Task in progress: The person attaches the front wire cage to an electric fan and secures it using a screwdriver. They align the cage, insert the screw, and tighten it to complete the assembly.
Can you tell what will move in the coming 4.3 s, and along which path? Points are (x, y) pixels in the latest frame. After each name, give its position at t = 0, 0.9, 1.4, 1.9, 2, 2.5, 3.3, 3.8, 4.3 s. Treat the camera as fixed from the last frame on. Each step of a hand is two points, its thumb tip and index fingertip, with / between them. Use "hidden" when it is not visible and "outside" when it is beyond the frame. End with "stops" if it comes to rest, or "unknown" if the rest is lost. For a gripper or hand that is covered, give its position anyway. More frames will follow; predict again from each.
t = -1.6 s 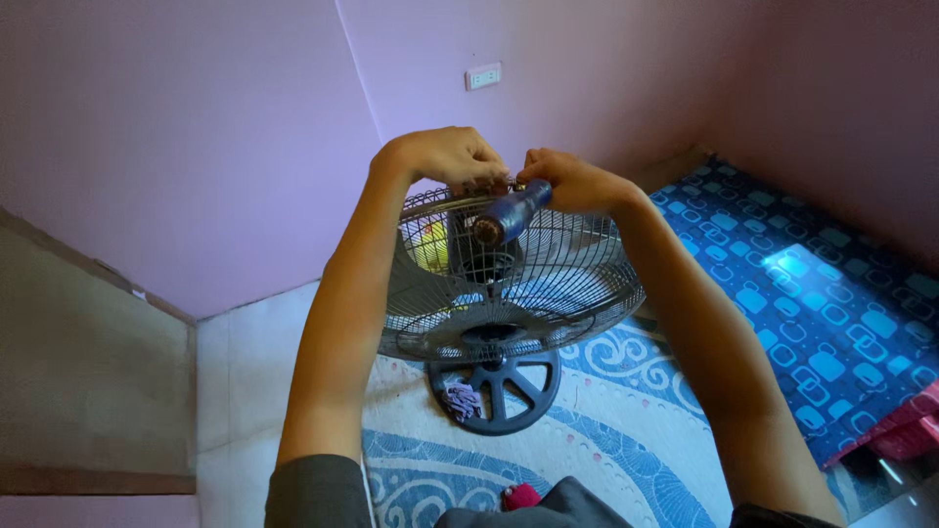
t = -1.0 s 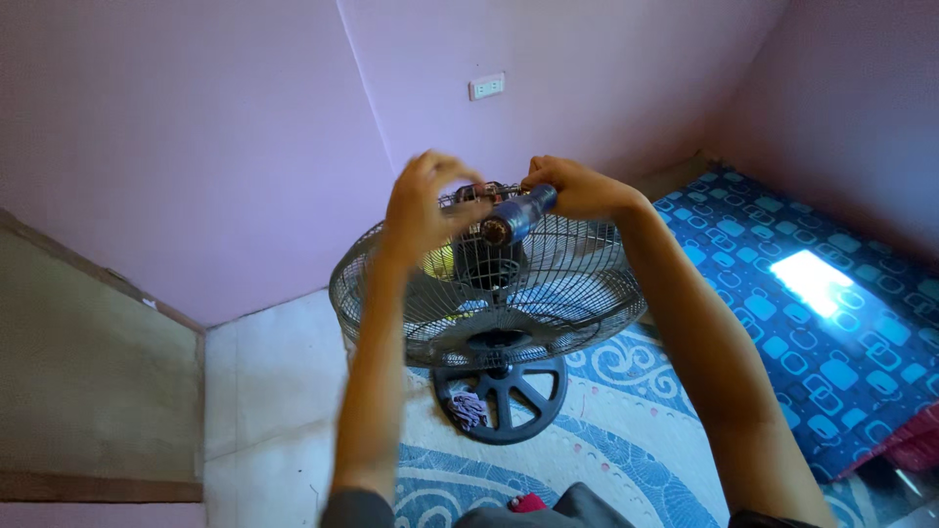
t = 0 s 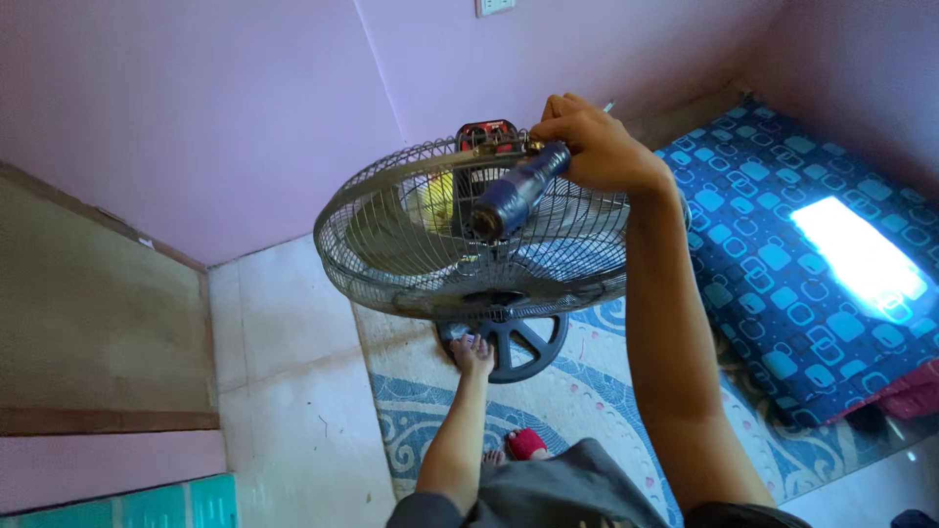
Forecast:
round wire fan cage with metal rim: (484, 235) (485, 236) (481, 235) (483, 233) (481, 229) (493, 231) stops
left hand: (444, 329)/(461, 321) (459, 302)/(474, 285) (456, 298)/(471, 279) (488, 282)/(479, 270) (456, 289)/(471, 271) (441, 284)/(455, 268) (354, 277)/(365, 259) (357, 277)/(364, 258) (303, 254)/(304, 239)
right hand: (539, 165)/(532, 149) (512, 162)/(534, 140) (513, 161)/(535, 145) (517, 169)/(544, 153) (514, 167)/(541, 151) (516, 162)/(545, 145) (517, 159)/(540, 143) stops

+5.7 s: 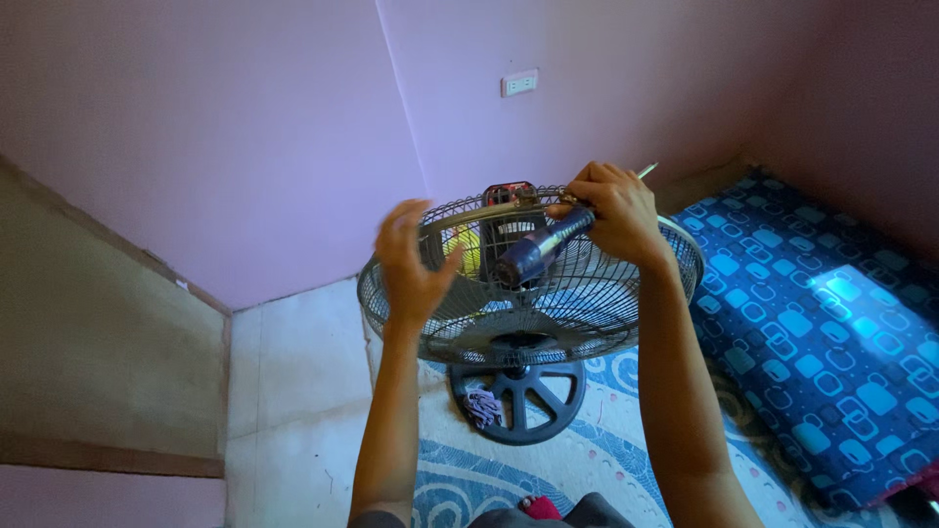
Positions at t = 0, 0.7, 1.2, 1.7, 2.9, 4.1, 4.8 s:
screwdriver with dark blue handle: (572, 224) (572, 223) (572, 222) (561, 234) (556, 237) (526, 238) (525, 231)
left hand: (460, 242)/(429, 206) (509, 221)/(497, 205) (508, 212)/(503, 199) (505, 212)/(506, 200) (509, 210)/(507, 200) (517, 212)/(516, 187) (522, 210)/(521, 186)
right hand: (553, 210)/(569, 199) (551, 211)/(569, 199) (552, 210)/(567, 198) (545, 214)/(563, 196) (549, 216)/(557, 190) (534, 214)/(545, 196) (536, 213)/(542, 194)

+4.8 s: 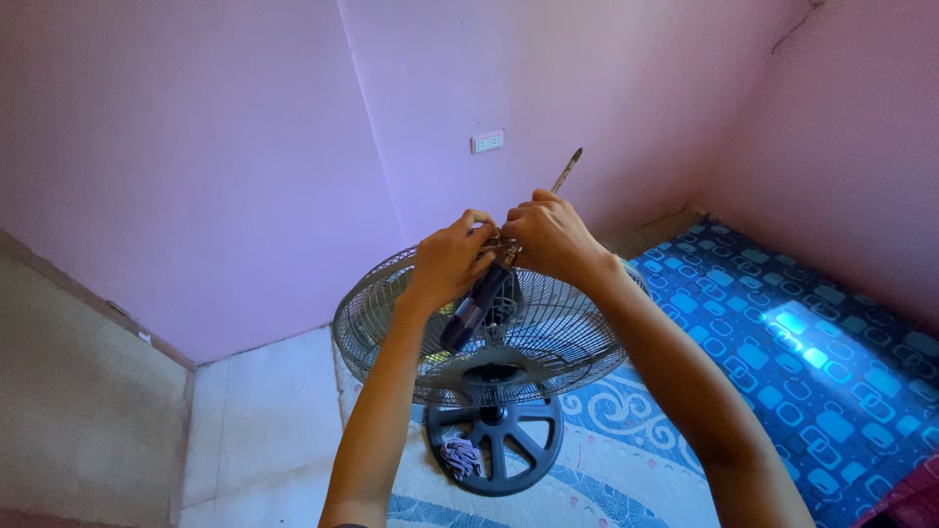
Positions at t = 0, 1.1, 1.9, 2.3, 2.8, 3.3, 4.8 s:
screwdriver with dark blue handle: (496, 274) (506, 274) (541, 290) (523, 283) (523, 275) stops
left hand: (493, 255)/(491, 233) (500, 233)/(494, 241) (498, 238)/(492, 249) (496, 236)/(492, 246) (498, 237)/(495, 251) (504, 243)/(489, 252) (499, 249)/(502, 246)
right hand: (506, 258)/(511, 241) (516, 262)/(509, 241) (541, 281)/(538, 255) (535, 266)/(534, 250) (538, 261)/(534, 247) (537, 265)/(528, 246) (532, 258)/(529, 240)

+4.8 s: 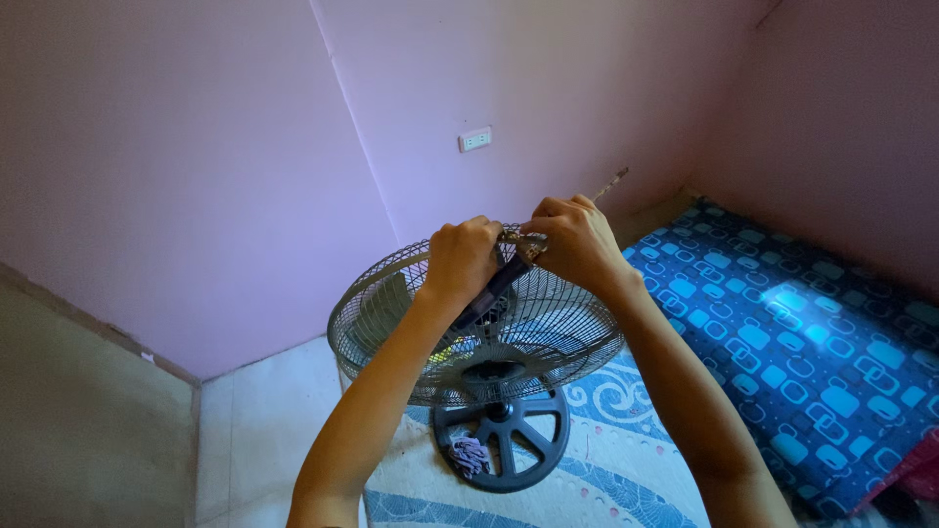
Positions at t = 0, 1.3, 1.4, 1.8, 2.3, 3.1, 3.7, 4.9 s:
screwdriver with dark blue handle: (515, 267) (658, 293) (663, 308) (618, 367) (596, 367) (593, 369) (589, 368) (605, 369)
right hand: (524, 250)/(520, 232) (647, 282)/(643, 277) (650, 293)/(644, 293) (595, 363)/(593, 357) (576, 342)/(561, 339) (567, 338)/(558, 336) (561, 336)/(553, 333) (573, 339)/(567, 336)

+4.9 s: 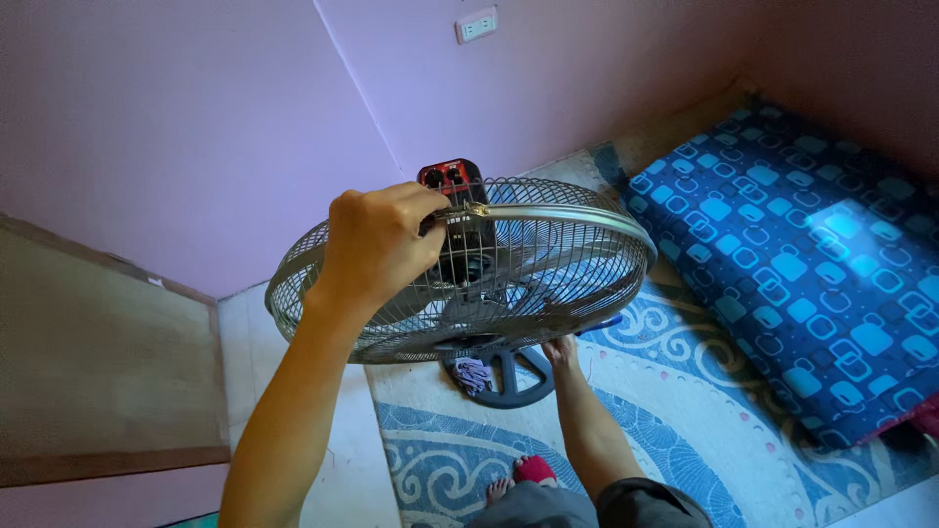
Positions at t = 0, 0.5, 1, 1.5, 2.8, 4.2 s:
screwdriver with dark blue handle: (596, 326) (573, 347) (569, 350) (611, 329) (693, 247) (486, 166)
round wire fan cage with metal rim: (462, 282) (459, 285) (460, 287) (450, 291) (441, 296) (432, 301)
right hand: (563, 290)/(557, 286) (564, 291)/(557, 286) (565, 292)/(558, 288) (584, 300)/(583, 295) (645, 244)/(637, 235) (468, 223)/(490, 180)

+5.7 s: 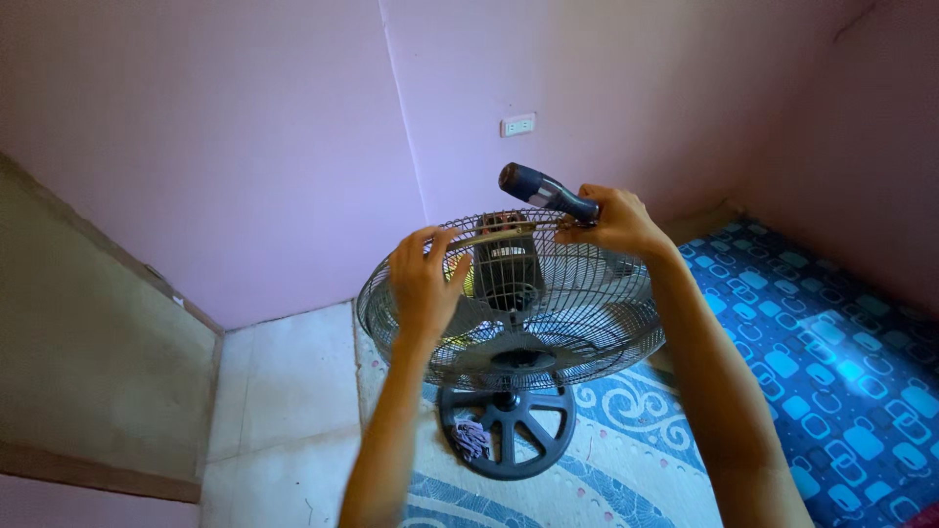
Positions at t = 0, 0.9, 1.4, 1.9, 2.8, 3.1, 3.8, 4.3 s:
screwdriver with dark blue handle: (577, 207) (574, 205) (571, 204) (567, 210) (572, 208) (568, 213) (556, 215) (554, 214)
left hand: (470, 256)/(455, 232) (471, 253)/(460, 236) (466, 247)/(478, 203) (463, 227)/(465, 228) (463, 241)/(471, 227) (456, 246)/(464, 229) (453, 259)/(451, 239) (454, 244)/(454, 241)
right hand: (557, 242)/(580, 222) (556, 238)/(578, 221) (555, 239)/(575, 218) (553, 238)/(572, 223) (560, 239)/(570, 227) (576, 242)/(565, 237) stops

